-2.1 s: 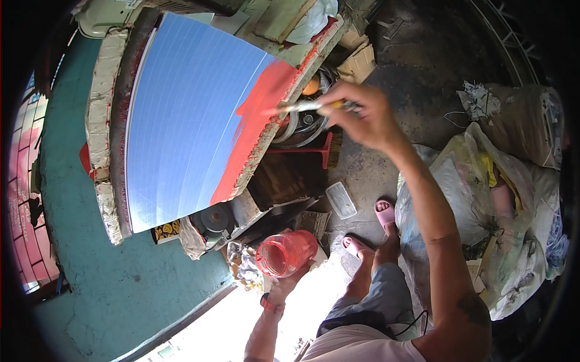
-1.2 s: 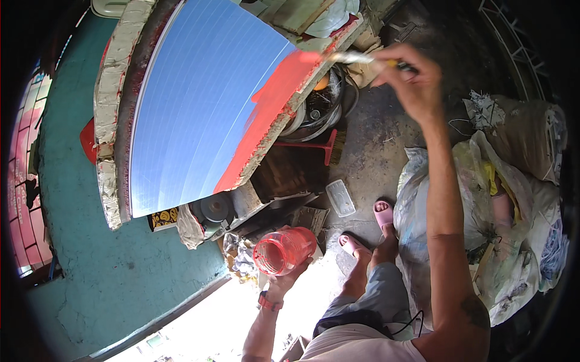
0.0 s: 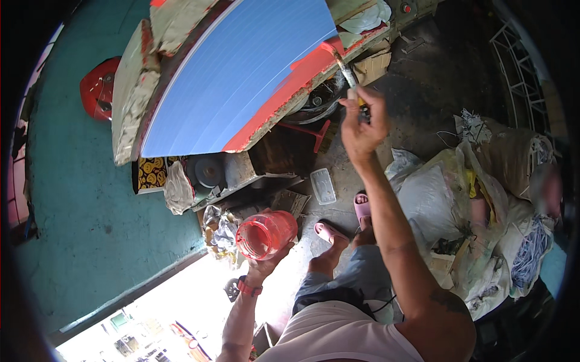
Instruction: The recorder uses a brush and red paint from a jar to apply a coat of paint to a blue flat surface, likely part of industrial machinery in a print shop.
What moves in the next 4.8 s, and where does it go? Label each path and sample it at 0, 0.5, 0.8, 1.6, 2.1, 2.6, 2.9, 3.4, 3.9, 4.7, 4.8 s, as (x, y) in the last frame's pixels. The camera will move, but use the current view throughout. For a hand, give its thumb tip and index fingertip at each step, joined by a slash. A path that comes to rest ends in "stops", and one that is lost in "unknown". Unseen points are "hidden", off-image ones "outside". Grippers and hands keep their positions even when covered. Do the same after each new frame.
paintbrush with yellow and black handle: (348, 76) (315, 93) (391, 56) (351, 57) (346, 209) (255, 317) (261, 297) (275, 269) (301, 178) (293, 145) (295, 135)
clear jar of red paint: (266, 234) (240, 256) (235, 260) (244, 257) (269, 247) (269, 257) (270, 264) (274, 247) (272, 184) (279, 152) (276, 155)
left hand: (294, 245)/(270, 216) (264, 269)/(244, 245) (260, 272)/(241, 249) (271, 273)/(253, 249) (291, 258)/(263, 235) (286, 264)/(242, 247) (279, 268)/(245, 251) (280, 255)/(249, 232) (287, 198)/(249, 175) (291, 167)/(272, 147) (282, 166)/(272, 147)
right hand: (349, 96)/(355, 90) (334, 99)/(333, 92) (400, 69)/(402, 62) (368, 64)/(367, 58) (374, 213)/(374, 203) (269, 320)/(258, 322) (263, 296)/(258, 293) (279, 270)/(283, 264) (320, 175)/(319, 167) (316, 136)/(313, 133) (315, 125)/(315, 125)

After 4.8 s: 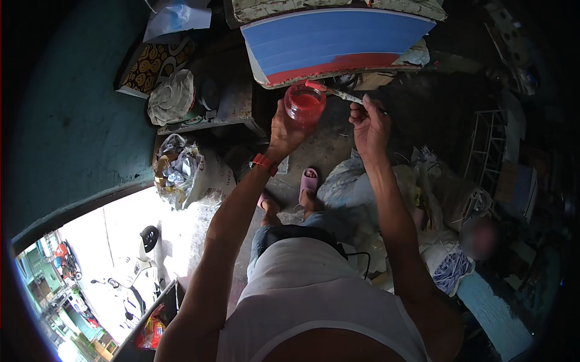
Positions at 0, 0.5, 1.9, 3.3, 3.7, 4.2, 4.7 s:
paintbrush with yellow and black handle: (348, 97) (382, 81) (388, 75) (380, 84) (411, 87) (316, 95) (381, 87)
clear jar of red paint: (304, 104) (276, 135) hidden (266, 167) (260, 169) (250, 169) (245, 172)
left hand: (311, 113)/(299, 97) (297, 152)/(276, 125) unknown
right hand: (368, 99)/(366, 99) (393, 86)/(390, 88) (397, 82)/(397, 77) (384, 89)/(385, 83) (413, 96)/(416, 93) (318, 106)/(328, 98) (377, 96)/(383, 94)

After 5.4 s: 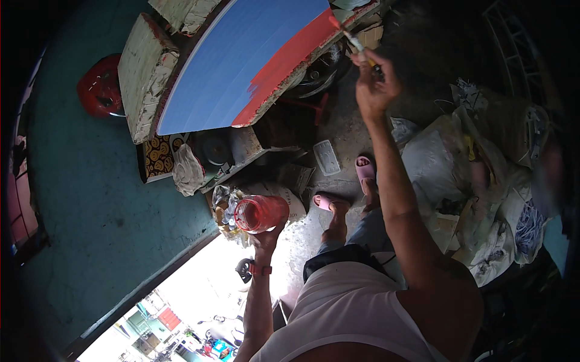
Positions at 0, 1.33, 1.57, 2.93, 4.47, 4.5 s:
paintbrush with yellow and black handle: (357, 44) (255, 261) (245, 283) (280, 217) (292, 97) (288, 98)
clear jar of red paint: hidden (252, 206) (255, 215) (269, 196) (264, 184) (263, 187)
right hand: (361, 57)/(365, 52) (262, 262)/(261, 257) (249, 284)/(246, 284) (284, 209)/(298, 215) (308, 104)/(308, 103) (305, 106)/(305, 104)

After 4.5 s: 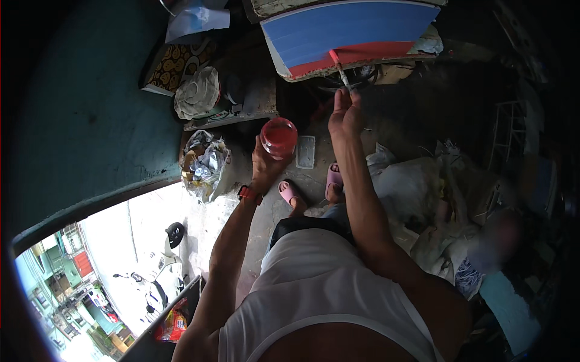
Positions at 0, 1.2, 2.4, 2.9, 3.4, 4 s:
paintbrush with yellow and black handle: (344, 78) (322, 75) (318, 82) (340, 74) (333, 75) (303, 71)
clear jar of red paint: (278, 138) (216, 178) (210, 182) (210, 182) (216, 181) (222, 182)
left hand: (295, 154)/(272, 131) (232, 192)/(215, 171) (227, 195)/(207, 171) (227, 194)/(209, 170) (231, 194)/(215, 172) (240, 201)/(220, 170)
right hand: (355, 90)/(354, 89) (323, 84)/(322, 84) (315, 93)/(316, 94) (339, 84)/(338, 85) (332, 84)/(330, 85) (302, 82)/(299, 85)

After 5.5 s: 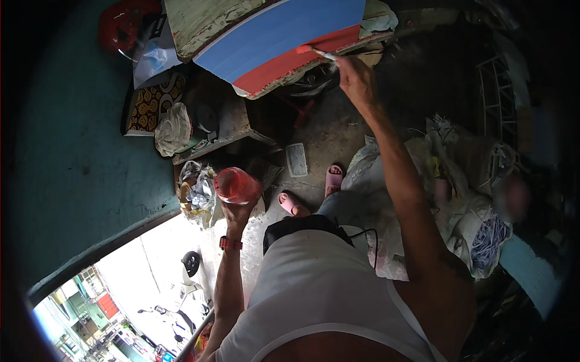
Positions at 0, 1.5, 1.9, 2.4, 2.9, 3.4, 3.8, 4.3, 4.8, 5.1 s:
paintbrush with yellow and black handle: (326, 55) (283, 83) (387, 46) (301, 78) (359, 61) (397, 47) (326, 57) (338, 57) (398, 53) (351, 55)
clear jar of red paint: (237, 186) (251, 190) (269, 190) (276, 185) (277, 191) (273, 191) (276, 187) (274, 188) (268, 189) (245, 198)
left hand: (260, 197)/(236, 178) (271, 199)/(250, 184) (287, 200)/(268, 183) (296, 195)/(277, 177) (296, 200)/(278, 184) (293, 198)/(274, 184) (295, 195)/(275, 181) (294, 197)/(275, 183) (288, 198)/(270, 184) (263, 207)/(246, 193)
right hand: (344, 63)/(337, 56) (289, 87)/(287, 80) (398, 53)/(399, 49) (305, 80)/(302, 74) (369, 68)/(369, 62) (405, 53)/(406, 48) (336, 63)/(335, 57) (350, 63)/(349, 55) (405, 61)/(406, 57) (353, 63)/(357, 59)

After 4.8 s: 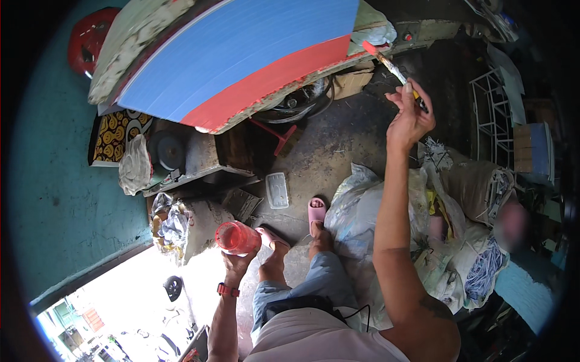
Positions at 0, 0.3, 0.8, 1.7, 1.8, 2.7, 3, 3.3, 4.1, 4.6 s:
paintbrush with yellow and black handle: (397, 73) (335, 76) (219, 149) (227, 134) (193, 159) (254, 127) (193, 175) (233, 142) (187, 326) (228, 246)
clear jar of red paint: (237, 238) (213, 246) (194, 255) (186, 257) (186, 256) (183, 256) (186, 254) (185, 255) (192, 236) (236, 218)
left hand: (259, 248)/(240, 231) (232, 256)/(214, 240) (210, 265)/(195, 250) (202, 267)/(185, 250) (203, 267)/(186, 250) (200, 267)/(184, 248) (203, 266)/(184, 246) (201, 266)/(184, 247) (207, 249)/(179, 222) (249, 229)/(202, 196)
right hand: (407, 84)/(407, 79) (338, 89)/(344, 82) (226, 164)/(224, 157) (228, 146)/(227, 142) (199, 170)/(194, 166) (251, 139)/(257, 135) (201, 183)/(200, 181) (232, 153)/(234, 150) (203, 340)/(201, 334) (226, 251)/(229, 241)

